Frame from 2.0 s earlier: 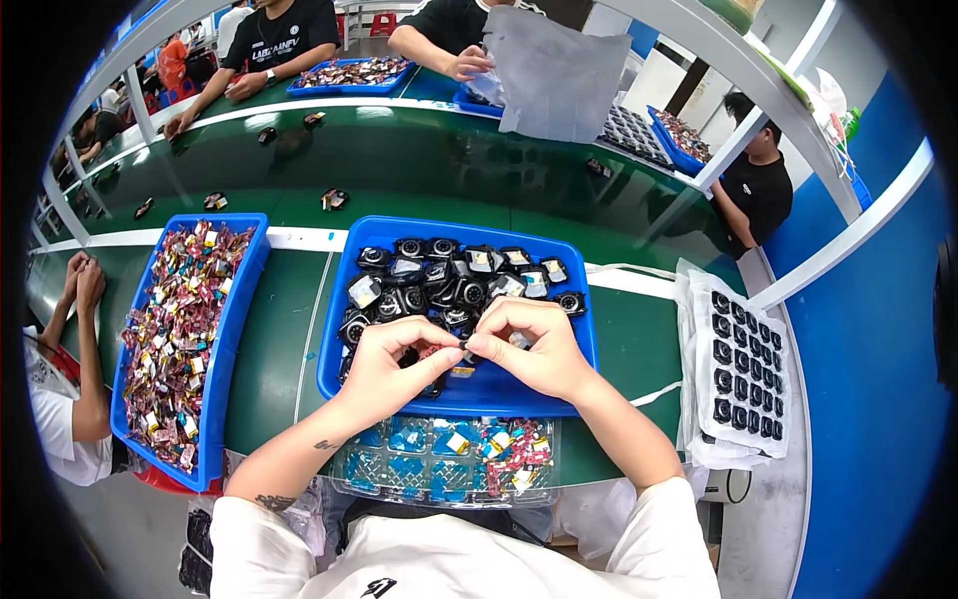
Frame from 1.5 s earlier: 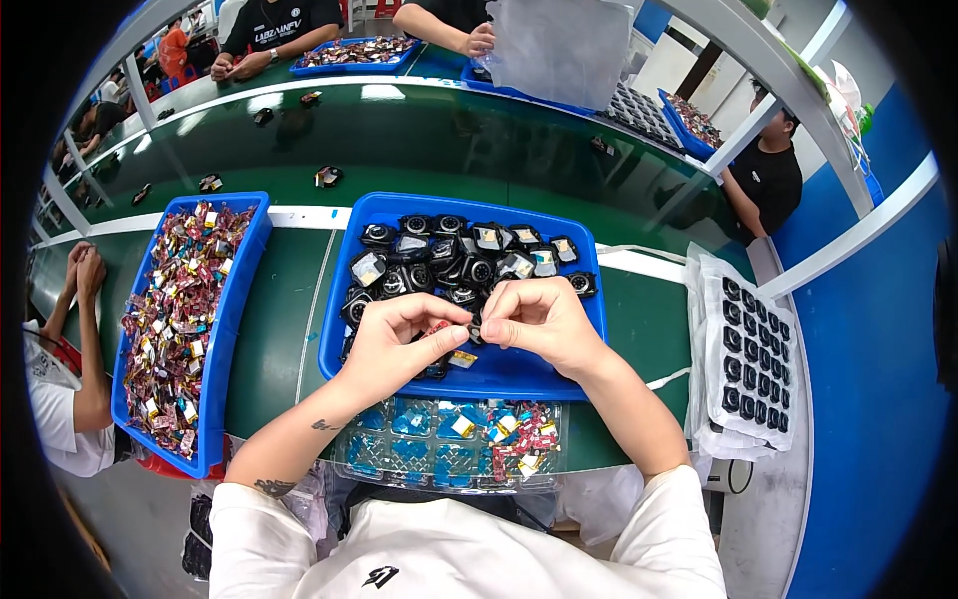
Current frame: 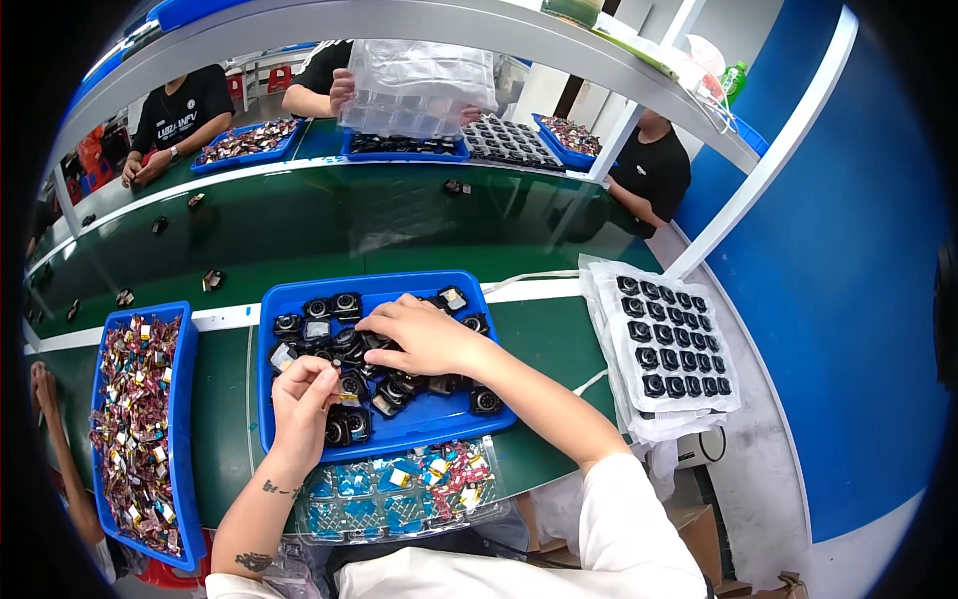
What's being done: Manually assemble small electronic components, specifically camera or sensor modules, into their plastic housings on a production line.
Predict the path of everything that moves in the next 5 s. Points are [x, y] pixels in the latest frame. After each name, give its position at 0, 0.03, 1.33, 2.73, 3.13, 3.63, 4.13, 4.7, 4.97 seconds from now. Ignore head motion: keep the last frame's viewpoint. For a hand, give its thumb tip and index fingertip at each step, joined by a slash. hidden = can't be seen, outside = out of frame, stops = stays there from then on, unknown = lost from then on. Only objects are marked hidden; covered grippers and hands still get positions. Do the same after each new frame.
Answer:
red circuit board with battery: [338, 389] [337, 390] [316, 388] [327, 385] [325, 378] [339, 375] [348, 367] [387, 297] [313, 239]
black plastic housing: hidden hidden [370, 343] [350, 367] [355, 356] [355, 356] [356, 360] [400, 293] [305, 239]
left hand: [331, 372]/[332, 373] [330, 371]/[331, 373] [352, 383]/[352, 384] [357, 380]/[358, 368] [354, 379]/[350, 362] [354, 383]/[358, 376] [358, 378]/[348, 359] [367, 301]/[363, 288] [301, 240]/[295, 241]
right hand: [369, 362]/[363, 327] [372, 365]/[365, 330] [368, 345]/[356, 338] [364, 359]/[361, 350] [370, 346]/[373, 329] [373, 356]/[367, 345] [368, 364]/[371, 357] [400, 297]/[403, 278] [405, 306]/[407, 303]

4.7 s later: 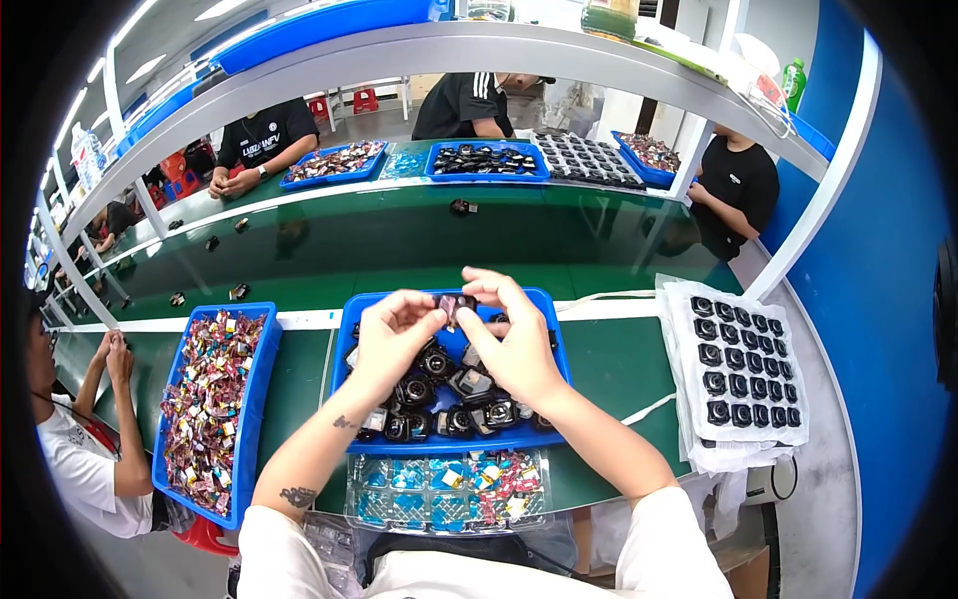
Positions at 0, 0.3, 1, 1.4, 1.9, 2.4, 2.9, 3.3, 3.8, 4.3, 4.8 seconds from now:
red circuit board with battery: [448, 308] [395, 253] [333, 286] stops
black plastic housing: [461, 305] [388, 253] [328, 289] stops
red circuit board with battery: hidden hidden hidden hidden [469, 477] [471, 481] [468, 481] [440, 436] [459, 344] [472, 318] [470, 322]
left hand: [439, 312]/[436, 300] [385, 254]/[379, 254] [407, 446]/[410, 419] [463, 503]/[475, 472] [450, 506]/[453, 475] [462, 506]/[462, 478] [451, 489]/[450, 481] [444, 463]/[436, 450] [454, 341]/[457, 346] [475, 365]/[473, 333] [470, 345]/[480, 336]
right hand: [466, 309]/[470, 292] [468, 318]/[471, 316] [453, 433]/[443, 412] [453, 429]/[439, 408] [454, 426]/[442, 407] [452, 434]/[440, 414] [451, 431]/[442, 412] [451, 439]/[434, 428] [489, 335]/[485, 333] [491, 317]/[488, 310] [489, 321]/[486, 310]

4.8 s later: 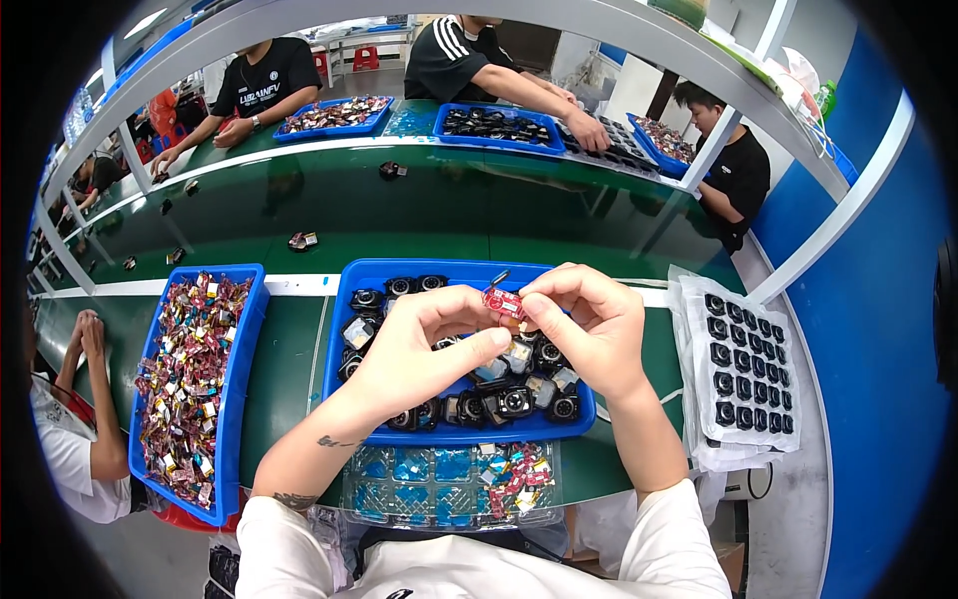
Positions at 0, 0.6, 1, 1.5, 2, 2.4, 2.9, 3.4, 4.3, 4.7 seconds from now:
red circuit board with battery: [503, 304] [496, 313] [510, 334] [473, 319] [468, 332] [416, 305] [418, 307] [423, 304] [442, 317] [465, 313]
black plastic housing: hidden hidden hidden hidden hidden hidden [473, 365] [481, 321] [487, 313] [502, 308]
left hand: [507, 332]/[514, 321] [491, 327]/[483, 328] [510, 360]/[481, 349] [496, 329]/[496, 317] [504, 340]/[502, 340] [469, 296]/[467, 298] [475, 304]/[473, 306] [472, 305]/[468, 307] [474, 302]/[475, 305] [487, 306]/[486, 295]
right hand: [528, 306]/[525, 292] [528, 327]/[537, 299] [515, 315]/[522, 301] [526, 314]/[535, 306] [531, 298]/[533, 319] [477, 429]/[476, 419] [502, 387]/[500, 365] [491, 344]/[509, 335] [489, 311]/[491, 285] [517, 291]/[522, 275]

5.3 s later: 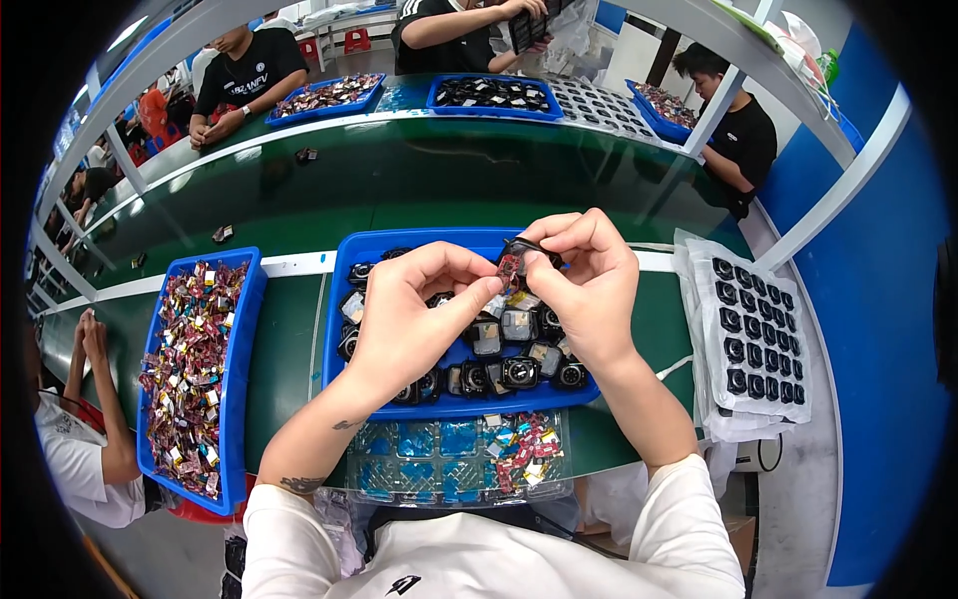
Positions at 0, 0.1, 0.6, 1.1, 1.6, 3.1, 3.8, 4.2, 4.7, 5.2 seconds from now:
red circuit board with battery: [509, 271] [513, 272] [509, 272] [400, 213] [274, 236] stops
black plastic housing: [528, 255] [531, 252] [529, 267] [403, 214] [277, 234] stops
red circuit board with battery: hidden hidden hidden hidden hidden [484, 310] [466, 311] [429, 293] [440, 296] [413, 275]
left hand: [496, 285]/[491, 272] [494, 281]/[492, 268] [488, 276]/[486, 267] [389, 211]/[375, 207] [477, 465]/[480, 445] [470, 312]/[467, 298] [492, 317]/[478, 269] [470, 282]/[469, 285] [481, 294]/[479, 294] [456, 269]/[456, 270]
right hand: [528, 256]/[553, 246] [524, 257]/[550, 249] [514, 269]/[522, 250] [482, 322]/[483, 306] [478, 311]/[482, 300] [494, 311]/[492, 308] [503, 294]/[494, 272] [511, 268]/[501, 261] [498, 289]/[495, 292] [491, 337]/[472, 309]

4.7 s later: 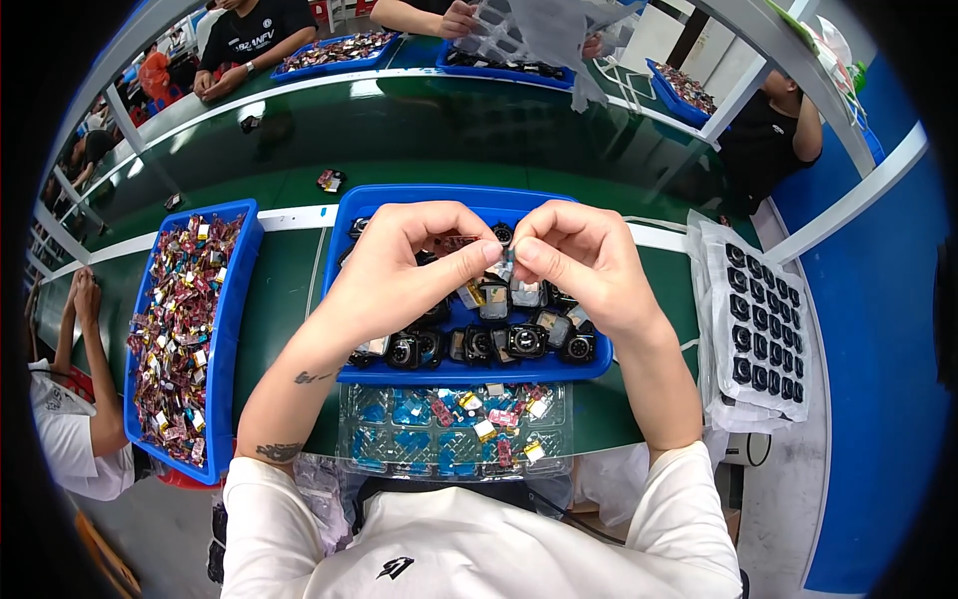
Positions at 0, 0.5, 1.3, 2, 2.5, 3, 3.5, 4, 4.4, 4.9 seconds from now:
red circuit board with battery: [458, 249] [430, 222] [426, 232] [439, 244] [471, 235] [510, 231] [518, 211] [421, 173] [406, 166] [406, 166]
black plastic housing: hidden [494, 293] [486, 255] [495, 246] [513, 227] [530, 222] [534, 213] [414, 173] [401, 169] [401, 169]
left hand: [497, 253]/[493, 253] [473, 223]/[472, 225] [468, 235]/[464, 231] [475, 237]/[468, 236] [482, 239]/[477, 221] [494, 242]/[489, 236] [489, 219]/[484, 221] [409, 171]/[393, 169] [494, 325]/[487, 311] [484, 428]/[466, 417]
right hand: [517, 248]/[512, 253] [499, 302]/[480, 271] [489, 251]/[491, 235] [491, 254]/[488, 224] [519, 221]/[520, 212] [517, 229]/[514, 207] [518, 223]/[515, 204] [539, 218]/[544, 192] [539, 225]/[546, 235] [503, 272]/[511, 264]

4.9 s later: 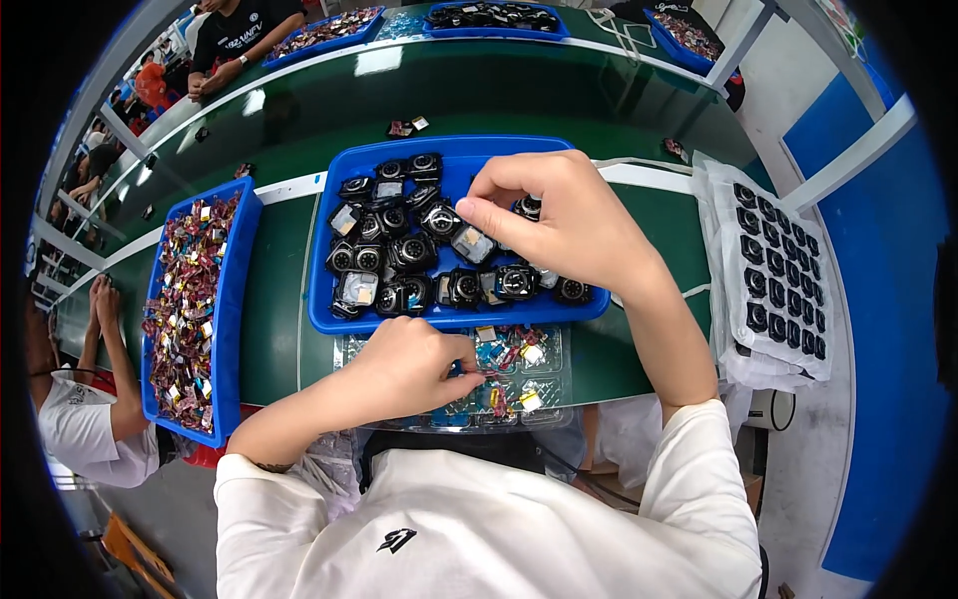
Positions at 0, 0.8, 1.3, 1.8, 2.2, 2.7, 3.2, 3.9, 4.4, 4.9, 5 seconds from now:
red circuit board with battery: [488, 374] [475, 184] [448, 185] [449, 189] [436, 188] [425, 181] [380, 154] [380, 161] [413, 170] stops
black plastic housing: hidden hidden hidden hidden hidden hidden [482, 180] [465, 199] [483, 158] [475, 169] [475, 169]
left hand: [477, 379]/[459, 368] [454, 193]/[455, 190] [453, 194]/[449, 172] [476, 197]/[469, 182] [481, 195]/[484, 194] [463, 181]/[467, 186] [424, 162]/[426, 166] [425, 169]/[423, 171] [452, 167]/[453, 168] stops
right hand: [473, 211]/[485, 204] [507, 200]/[506, 188] [494, 177]/[493, 148] [500, 171]/[514, 176] [506, 170]/[517, 197] [493, 176]/[495, 178] [490, 194]/[498, 187] [468, 225]/[466, 221] [486, 156]/[494, 137] [471, 177]/[465, 146] [471, 176]/[465, 145]

